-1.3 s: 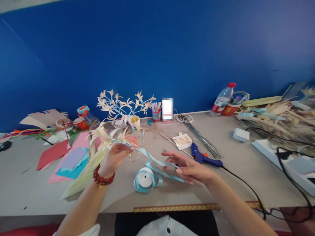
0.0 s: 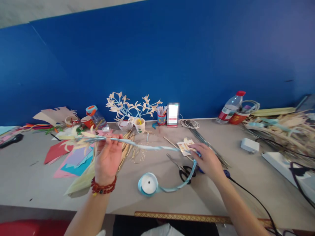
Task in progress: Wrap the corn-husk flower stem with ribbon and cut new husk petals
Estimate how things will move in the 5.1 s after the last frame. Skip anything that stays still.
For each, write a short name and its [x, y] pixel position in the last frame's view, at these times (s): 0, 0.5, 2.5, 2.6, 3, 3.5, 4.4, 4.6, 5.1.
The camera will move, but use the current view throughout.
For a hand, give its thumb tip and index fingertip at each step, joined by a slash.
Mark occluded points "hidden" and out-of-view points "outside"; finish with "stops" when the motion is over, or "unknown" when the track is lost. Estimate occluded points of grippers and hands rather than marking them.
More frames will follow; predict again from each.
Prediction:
corn-husk flower sprig on wire stem: [94, 137] [134, 149] [138, 164] [137, 163] [142, 154] [142, 153] [144, 133] [145, 136] [149, 138]
light blue ribbon from a spool: [165, 149] [163, 167] [165, 175] [166, 177] [171, 177] [170, 183] [163, 166] [167, 164] [171, 167]
left hand: [112, 138]/[110, 139] [148, 154]/[146, 153] unknown
right hand: [191, 148]/[189, 145] [156, 162]/[157, 155] [171, 169]/[166, 171] [172, 168]/[169, 173] [168, 169]/[173, 169] [165, 171]/[166, 170] [166, 159]/[165, 160] [166, 155]/[169, 157] [166, 158]/[168, 158]

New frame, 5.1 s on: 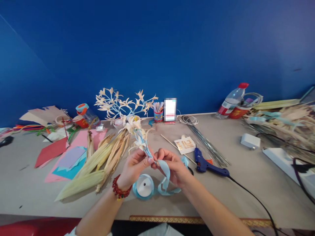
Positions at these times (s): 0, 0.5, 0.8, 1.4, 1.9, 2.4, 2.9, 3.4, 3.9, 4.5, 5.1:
corn-husk flower sprig on wire stem: [141, 140] [147, 138] [148, 137] [142, 139] [136, 143] [129, 156] [127, 153] [126, 153] [135, 154] [135, 153] [136, 151]
light blue ribbon from a spool: [165, 173] [160, 174] [159, 172] [156, 172] [155, 170] [151, 168] [150, 169] [174, 162] [179, 163] [173, 163] [163, 194]
blue hot glue gun: [206, 165] [206, 165] [206, 165] [206, 165] [206, 165] [206, 165] [206, 165] [206, 165] [202, 161] [221, 152] [190, 180]
left hand: [153, 158]/[154, 160] [152, 158]/[153, 161] [154, 156]/[152, 154] [153, 157]/[153, 157] [151, 156]/[153, 155] [151, 156]/[152, 155] [151, 154]/[150, 154] [150, 155]/[151, 154] [156, 158]/[155, 157] [157, 157]/[156, 156] [157, 157]/[157, 158]
right hand: [159, 163]/[162, 162] [155, 165]/[159, 164] [157, 161]/[160, 163] [160, 162]/[158, 166] [159, 162]/[157, 165] [158, 164]/[156, 166] [158, 163]/[154, 165] [190, 169]/[185, 161] [213, 171]/[203, 158] [214, 156]/[211, 156] [189, 186]/[185, 176]

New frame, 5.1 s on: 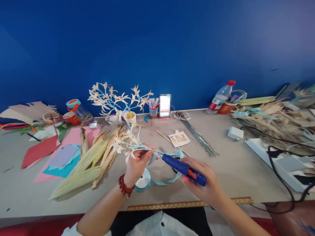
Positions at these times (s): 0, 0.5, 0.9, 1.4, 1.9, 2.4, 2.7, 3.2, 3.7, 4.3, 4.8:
light blue ribbon from a spool: [160, 182] [160, 182] [160, 182] [160, 182] [161, 182] [161, 182] [162, 182] [161, 182] [170, 156] [169, 155] [151, 163]
blue hot glue gun: [184, 168] [181, 168] [181, 168] [182, 168] [183, 168] [185, 169] [186, 171] [183, 170] [198, 153] stops
right hand: [183, 174]/[180, 165] [181, 172]/[181, 169] [181, 171]/[181, 169] [180, 172]/[182, 170] [181, 172]/[183, 170] [183, 173]/[183, 169] [183, 174]/[184, 170] [181, 173]/[182, 171] [197, 156]/[197, 150] [188, 161]/[188, 155] [158, 163]/[154, 167]

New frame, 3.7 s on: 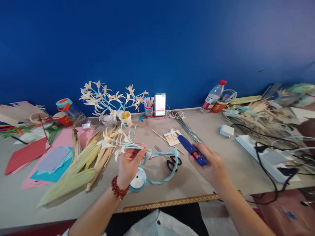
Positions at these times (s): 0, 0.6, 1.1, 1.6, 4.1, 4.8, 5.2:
corn-husk flower sprig on wire stem: [123, 144] [125, 143] [128, 144] [128, 148] [130, 154] [121, 147] [114, 141]
light blue ribbon from a spool: [165, 155] [164, 154] [146, 163] [154, 163] [164, 164] [159, 160] [160, 151]
left hand: [146, 149]/[146, 149] [147, 149]/[148, 150] [148, 150]/[149, 150] [149, 152]/[150, 153] [154, 155]/[154, 158] [143, 149]/[145, 149] [134, 143]/[136, 141]
right hand: [191, 155]/[191, 149] [182, 160]/[183, 153] [153, 163]/[149, 167] [162, 157]/[159, 158] [154, 165]/[153, 165] [157, 150]/[149, 157] [169, 161]/[168, 165]

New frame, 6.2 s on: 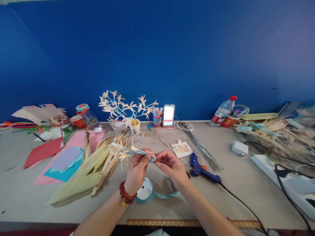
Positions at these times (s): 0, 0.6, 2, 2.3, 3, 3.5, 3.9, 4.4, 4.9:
corn-husk flower sprig on wire stem: [129, 150] [138, 152] [138, 153] [139, 153] [142, 149] [147, 145] [148, 145] [154, 142] [150, 145]
light blue ribbon from a spool: [154, 159] [156, 159] [158, 160] [159, 161] [160, 164] [162, 172] [164, 172] [166, 165] [163, 163]
left hand: [150, 155]/[152, 156] [153, 155]/[154, 155] [156, 157]/[156, 156] [157, 157]/[158, 156] [156, 158]/[158, 160] [155, 159]/[157, 164] [157, 160]/[159, 164] [159, 158]/[158, 158] [155, 159]/[157, 161]
right hand: [156, 163]/[158, 159] [158, 163]/[160, 161] [160, 162]/[161, 161] [164, 161]/[162, 161] [163, 161]/[162, 160] [160, 167]/[157, 166] [159, 167]/[160, 168] [161, 163]/[161, 164] [160, 160]/[159, 166]

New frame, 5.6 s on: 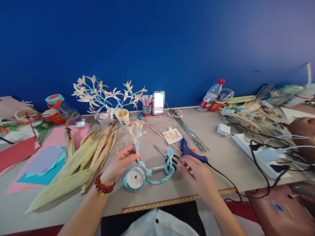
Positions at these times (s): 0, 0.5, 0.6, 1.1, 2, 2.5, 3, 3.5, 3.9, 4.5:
corn-husk flower sprig on wire stem: [137, 139] [137, 139] [135, 139] [117, 136] [115, 150] [121, 147] [139, 142] [149, 146] [163, 148] [165, 149]
light blue ribbon from a spool: [160, 169] [159, 173] [158, 173] [148, 173] [151, 174] [151, 173] [157, 178] [163, 186] [169, 188] [162, 182]
black-handled scissors: [170, 159] [169, 163] [169, 164] [169, 169] [167, 187] [165, 186] [196, 174] [172, 160] [180, 164] [180, 165]
left hand: [140, 154]/[140, 156] [139, 155]/[140, 156] [139, 154]/[139, 155] [130, 151]/[132, 149] [139, 161]/[140, 162] [140, 160]/[141, 158] [151, 159]/[152, 158] [161, 168]/[159, 161] [163, 173]/[164, 178] [167, 189]/[162, 184]

